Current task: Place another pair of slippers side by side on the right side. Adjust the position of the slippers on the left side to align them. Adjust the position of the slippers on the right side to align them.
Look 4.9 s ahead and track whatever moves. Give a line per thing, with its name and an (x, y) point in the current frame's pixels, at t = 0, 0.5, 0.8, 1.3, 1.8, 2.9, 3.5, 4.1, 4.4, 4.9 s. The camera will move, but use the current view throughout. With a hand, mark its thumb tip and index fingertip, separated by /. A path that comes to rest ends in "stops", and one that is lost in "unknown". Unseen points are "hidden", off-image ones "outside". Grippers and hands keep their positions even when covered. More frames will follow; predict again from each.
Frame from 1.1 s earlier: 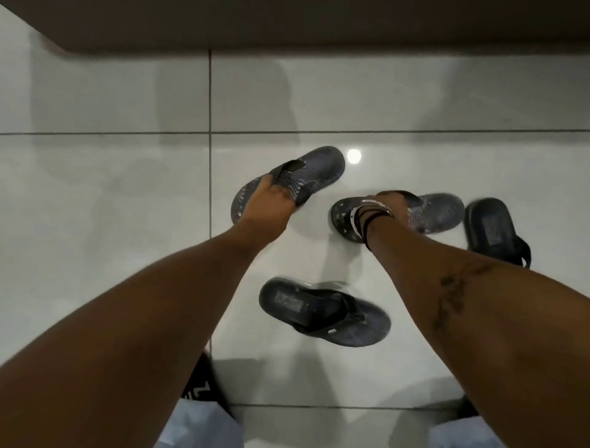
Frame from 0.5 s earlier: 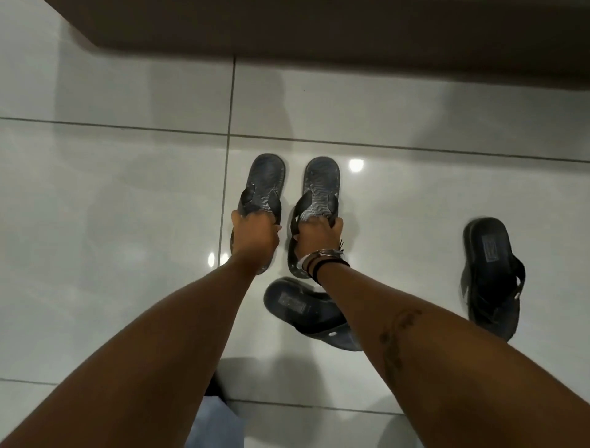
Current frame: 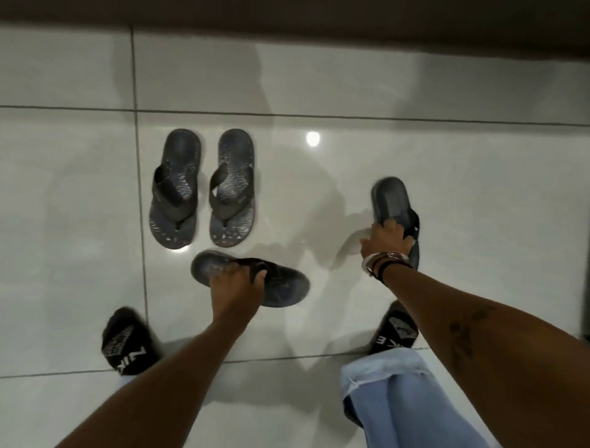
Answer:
worn gray patterned flip-flop: (175, 188) (175, 188) (175, 188) (175, 188) (191, 182) (141, 187) (117, 175) (127, 174) stops
worn gray patterned flip-flop: (232, 188) (232, 188) (232, 188) (232, 188) (249, 187) (186, 182) (169, 173) stops
black flip-flop with heel logo: (250, 279) (286, 287) (338, 268) (337, 232) (363, 231) (363, 231) (363, 231) (347, 234) (348, 233) (370, 179)
black flip-flop with heel logo: (396, 231) (399, 238) (406, 236) (393, 226) (413, 226) (413, 226) (413, 226) (399, 226) (392, 229) (410, 180)
left hand: (261, 271)/(250, 279) (311, 288)/(305, 287) (376, 273)/(373, 278) (372, 243)/(372, 251) (234, 175)/(210, 183) (161, 167)/(156, 174) (143, 154)/(132, 167) (287, 193)/(268, 177) (292, 201)/(272, 181) (299, 203)/(279, 185)
right hand: (365, 240)/(376, 232) (387, 257)/(390, 258) (406, 258)/(405, 257) (392, 241)/(390, 240) (298, 229)/(316, 185) (269, 226)/(291, 186) (264, 226)/(284, 188) (371, 238)/(377, 235) (376, 238)/(379, 233) (406, 178)/(407, 175)

